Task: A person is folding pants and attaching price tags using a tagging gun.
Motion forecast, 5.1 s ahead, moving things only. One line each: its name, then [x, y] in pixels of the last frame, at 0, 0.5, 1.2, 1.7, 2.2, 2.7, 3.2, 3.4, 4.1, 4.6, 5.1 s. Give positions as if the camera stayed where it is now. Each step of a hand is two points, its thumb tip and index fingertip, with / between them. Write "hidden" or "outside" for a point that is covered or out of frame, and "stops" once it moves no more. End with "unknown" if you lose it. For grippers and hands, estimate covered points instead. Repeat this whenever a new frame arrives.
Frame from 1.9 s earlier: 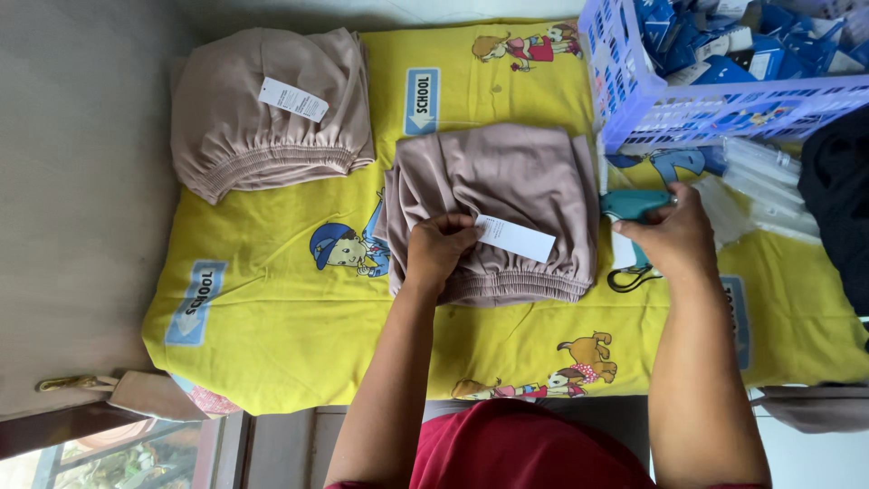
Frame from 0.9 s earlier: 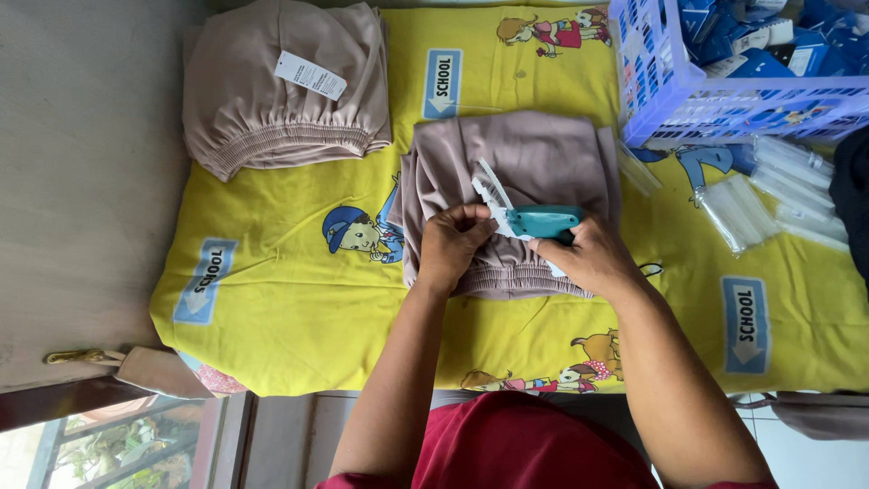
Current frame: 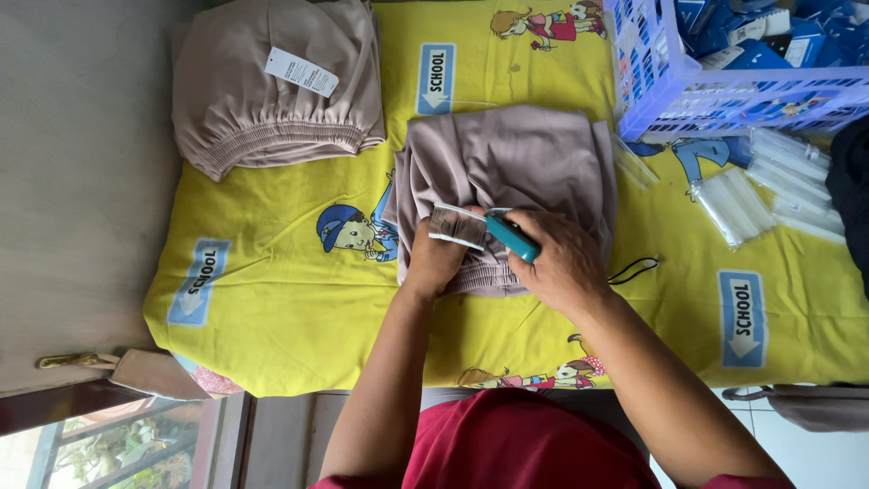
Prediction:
teal tagging gun: [512, 236] [513, 236] [513, 239] [540, 229] [633, 188] [649, 192] [593, 208] [551, 212] [554, 216] [554, 213] [571, 197]
white price tag: [526, 221] [531, 213] [526, 209] [500, 218] [517, 224] [530, 252] [530, 252] [529, 259] [527, 271] [529, 273] [534, 280]
left hand: [487, 231]/[487, 231] [486, 233]/[488, 229] [493, 241]/[492, 220] [483, 227]/[486, 218] [479, 227]/[477, 208] [490, 244]/[471, 195] [490, 243]/[470, 193] [485, 232]/[470, 194] [505, 219]/[508, 218] [511, 228]/[511, 225] [496, 233]/[503, 228]
right hand: [507, 257]/[506, 220] [505, 252]/[523, 244] [504, 252]/[521, 242] [525, 244]/[530, 236] [615, 204]/[632, 193] [635, 211]/[648, 180] [566, 238]/[569, 220] [529, 256]/[544, 225] [528, 257]/[534, 244] [526, 249]/[535, 239] [540, 225]/[545, 213]

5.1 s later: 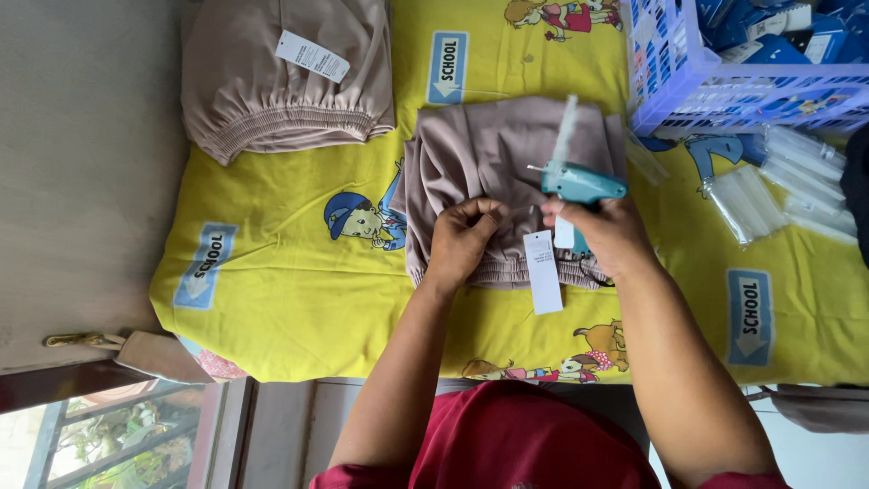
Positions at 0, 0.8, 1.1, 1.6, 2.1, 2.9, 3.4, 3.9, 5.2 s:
teal tagging gun: [582, 189] [582, 211] [554, 191] [529, 183] [519, 190] [534, 185] [558, 214] [544, 212] [520, 225]
white price tag: [542, 272] [538, 266] [521, 255] [539, 239] [531, 242] [531, 236] [528, 241] [525, 240] hidden
left hand: [505, 224]/[512, 219] [507, 227]/[489, 199] [502, 221]/[486, 199] [515, 235]/[483, 191] [507, 235]/[485, 221] [505, 230]/[468, 184] [497, 225]/[458, 181] [496, 224]/[454, 181] [488, 222]/[444, 177]
right hand: [550, 217]/[555, 205] [555, 245]/[562, 212] [536, 230]/[539, 206] [522, 214]/[519, 187] [512, 226]/[506, 201] [520, 218]/[523, 196] [551, 243]/[562, 241] [534, 236]/[551, 228] [515, 237]/[525, 229]

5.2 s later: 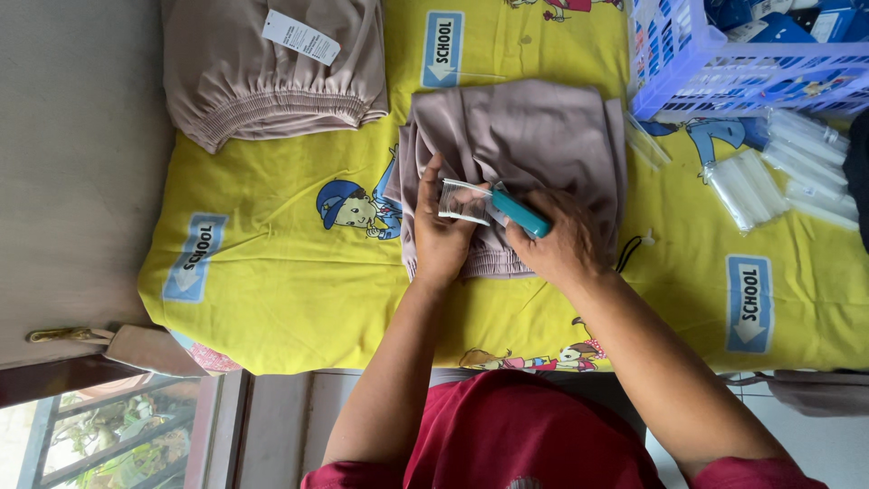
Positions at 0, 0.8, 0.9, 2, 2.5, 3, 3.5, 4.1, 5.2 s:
teal tagging gun: [519, 212] [522, 210] [522, 212] [563, 201] [593, 182] [689, 176] [689, 194] stops
folded mauve pants: [512, 177] [512, 177] [512, 177] [512, 177] [512, 177] [512, 177] [513, 183] [510, 181] [499, 193]
white price tag: hidden [500, 215] [502, 217] [521, 223] [516, 215] [518, 227] [518, 227] [534, 173] [510, 162]
left hand: [487, 209]/[441, 163] [489, 210]/[462, 167] [487, 209]/[461, 168] [487, 205]/[452, 166] [483, 204]/[455, 173] [475, 217]/[450, 179] [454, 244]/[419, 230] [438, 204]/[430, 194] [449, 249]/[437, 234]
right hand: [514, 224]/[524, 216] [517, 224]/[523, 212] [518, 226]/[524, 213] [546, 217]/[552, 214] [569, 212]/[572, 211] [675, 182]/[735, 169] [607, 221]/[628, 211] [593, 217]/[605, 193] [569, 175]/[616, 144]

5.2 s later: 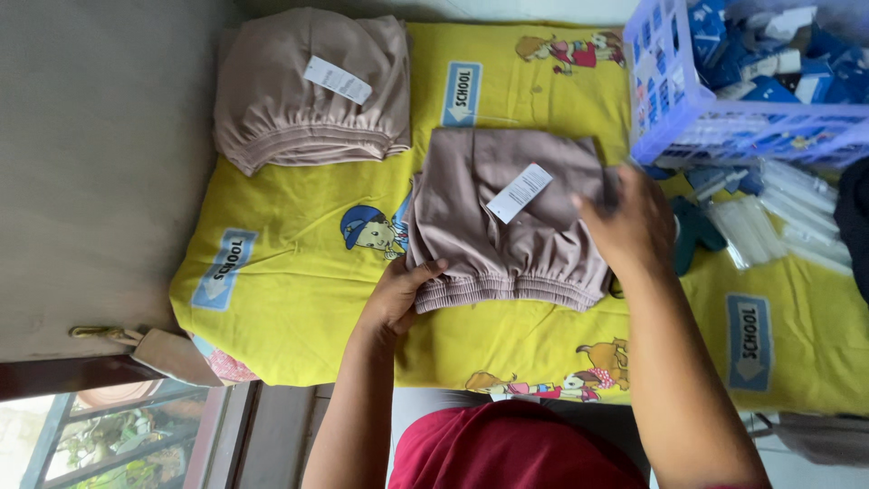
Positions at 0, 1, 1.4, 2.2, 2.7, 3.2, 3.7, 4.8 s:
folded mauve pants: [508, 220] [453, 191] [444, 125] [495, 180] [489, 206] [371, 90] [319, 87] [320, 53]
white price tag: [519, 193] hidden hidden [465, 133] [449, 152] [318, 20] [294, 33] outside
left hand: [460, 270]/[450, 257] [358, 179]/[370, 183] [346, 98]/[353, 103] [436, 220]/[415, 214] [426, 216]/[422, 211] [295, 89]/[293, 91] [247, 117]/[220, 117] [253, 76]/[198, 64]
right hand: [573, 206]/[617, 180] [508, 155]/[511, 145] [479, 89]/[484, 86] [553, 203]/[577, 207] [556, 179]/[547, 177] [434, 76]/[429, 56] [374, 111]/[399, 109] [368, 79]/[410, 56]

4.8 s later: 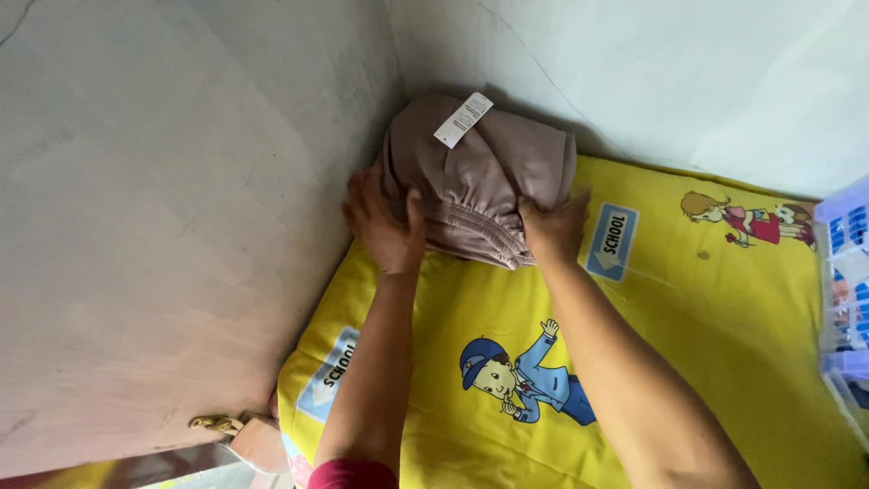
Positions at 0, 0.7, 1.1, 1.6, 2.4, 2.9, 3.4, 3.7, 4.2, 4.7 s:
black shorts: outside outside outside outside outside outside outside outside outside [754, 412]
left hand: [416, 195]/[371, 177] [461, 192]/[426, 147] [484, 206]/[455, 158] [477, 204]/[453, 161] [603, 328]/[606, 304] [726, 397]/[731, 390] [726, 404]/[733, 392] [735, 407]/[742, 398] [761, 429]/[793, 410] [625, 358]/[666, 332]
right hand: [519, 209]/[566, 195] [479, 191]/[493, 163] [481, 197]/[495, 159] [497, 224]/[503, 187] [649, 370]/[654, 379] [803, 475]/[804, 477] outside outside outside outside

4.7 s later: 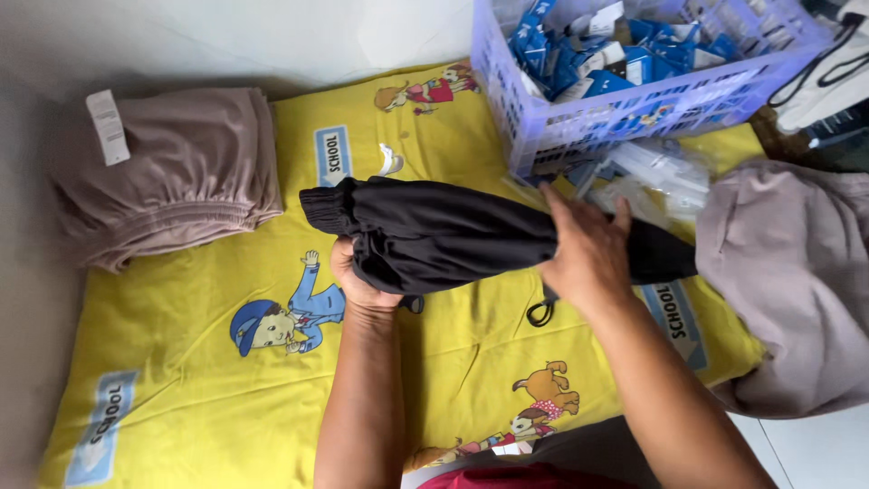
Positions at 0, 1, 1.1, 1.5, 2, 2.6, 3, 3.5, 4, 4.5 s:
black shorts: [468, 235] [403, 196] [412, 202] [417, 207] [400, 222] [409, 265] [438, 314] [429, 260] [415, 288] [390, 203]
left hand: [356, 249]/[377, 210] [361, 254]/[333, 200] [362, 265]/[349, 197] [402, 306]/[383, 224] [322, 286]/[314, 259] [310, 367]/[319, 332] [305, 382]/[321, 375] [378, 290]/[375, 264] [340, 289]/[346, 277] [286, 193]/[274, 176]
right hand: [538, 255]/[550, 196] [475, 204]/[465, 139] [462, 217]/[450, 182] [428, 308]/[422, 269] [386, 332]/[394, 275] [525, 316]/[517, 310] [560, 310]/[538, 317] [488, 274]/[480, 237] [499, 258]/[480, 236] [506, 139]/[487, 116]

